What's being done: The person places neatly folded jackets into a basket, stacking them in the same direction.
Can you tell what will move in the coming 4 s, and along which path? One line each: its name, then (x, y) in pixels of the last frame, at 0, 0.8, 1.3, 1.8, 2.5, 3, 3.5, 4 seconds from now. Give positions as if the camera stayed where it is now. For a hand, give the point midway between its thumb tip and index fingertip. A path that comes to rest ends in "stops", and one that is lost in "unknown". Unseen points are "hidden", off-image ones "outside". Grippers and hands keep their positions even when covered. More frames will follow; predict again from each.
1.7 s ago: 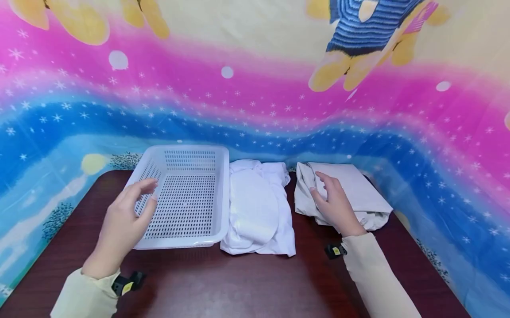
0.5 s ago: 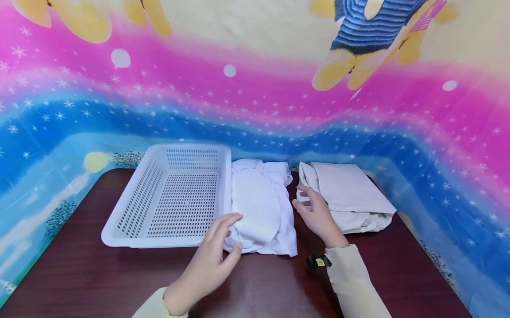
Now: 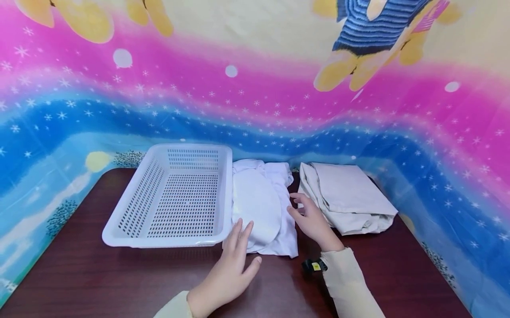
left hand: (258, 240) (247, 219) (242, 207) (247, 203) (249, 205) (252, 206) (256, 206) (261, 203)
right hand: (292, 201) (286, 203) (283, 201) (277, 196) (276, 202) (277, 202) (281, 200) (288, 197)

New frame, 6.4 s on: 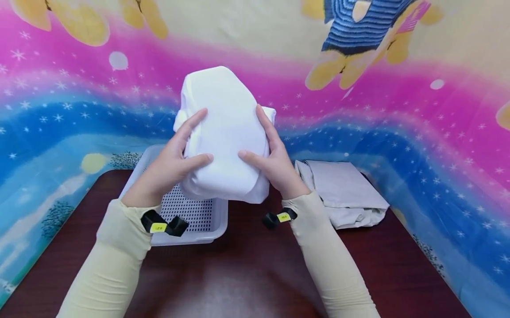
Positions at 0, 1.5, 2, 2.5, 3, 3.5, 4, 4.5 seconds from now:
folded white jacket: (225, 135) (175, 131) (180, 163) (178, 182) (178, 191) stops
left hand: (211, 132) (162, 126) (167, 153) (165, 170) (165, 183) (163, 188) (166, 192) (167, 194)
right hand: (251, 128) (200, 126) (199, 152) (198, 168) (197, 180) (198, 187) (198, 190) (199, 194)

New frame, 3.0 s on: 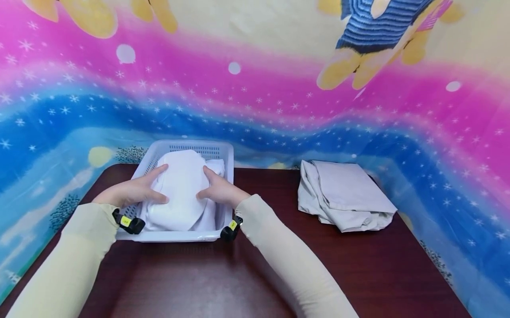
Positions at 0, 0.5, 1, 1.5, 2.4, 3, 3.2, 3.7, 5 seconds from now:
left hand: (169, 182) (167, 187) (170, 191) (171, 193) (171, 193) (166, 190) (165, 187) (164, 188) (170, 179)
right hand: (202, 180) (202, 187) (203, 190) (203, 194) (202, 193) (200, 192) (198, 191) (193, 196) (208, 198)

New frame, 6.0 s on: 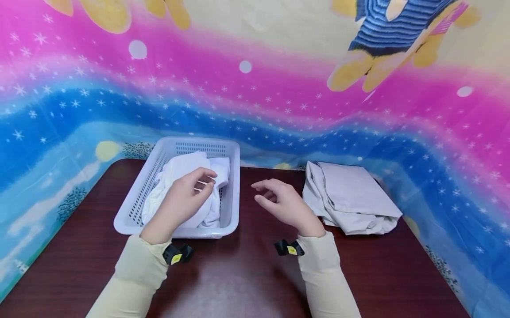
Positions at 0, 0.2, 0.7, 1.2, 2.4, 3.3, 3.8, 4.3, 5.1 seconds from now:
folded beige jacket: (351, 197) (351, 197) (351, 197) (351, 197) (351, 197) (351, 197) (351, 197) (341, 195) (335, 198)
left hand: (216, 181) (227, 183) (245, 187) (267, 192) (289, 198) (302, 194) (309, 199) (312, 197) (317, 201)
right hand: (256, 193) (265, 193) (286, 194) (298, 197) (338, 185) (367, 185) (378, 190) (375, 193) (362, 198)

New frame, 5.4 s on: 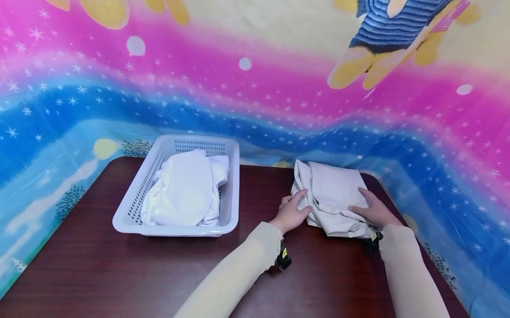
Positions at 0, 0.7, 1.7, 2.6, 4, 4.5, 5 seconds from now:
folded beige jacket: (332, 198) (326, 201) (312, 204) (308, 204) (309, 206) (309, 205) (311, 202)
left hand: (313, 198) (302, 196) (295, 196) (291, 192) (289, 193) (289, 191) (291, 187)
right hand: (358, 198) (353, 196) (342, 197) (335, 200) (336, 202) (335, 199) (339, 196)

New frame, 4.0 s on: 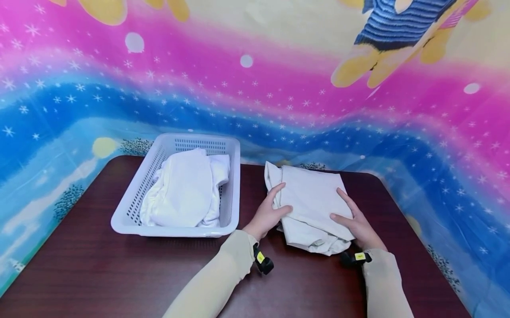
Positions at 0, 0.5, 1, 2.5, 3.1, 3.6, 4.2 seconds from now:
folded beige jacket: (311, 208) (311, 207) (312, 203) (303, 189) (291, 182) (267, 171) (240, 168)
left hand: (291, 194) (291, 191) (293, 187) (278, 174) (262, 165) (235, 153) (206, 146)
right hand: (338, 202) (338, 200) (342, 196) (344, 178) (334, 170) (311, 159) (285, 155)

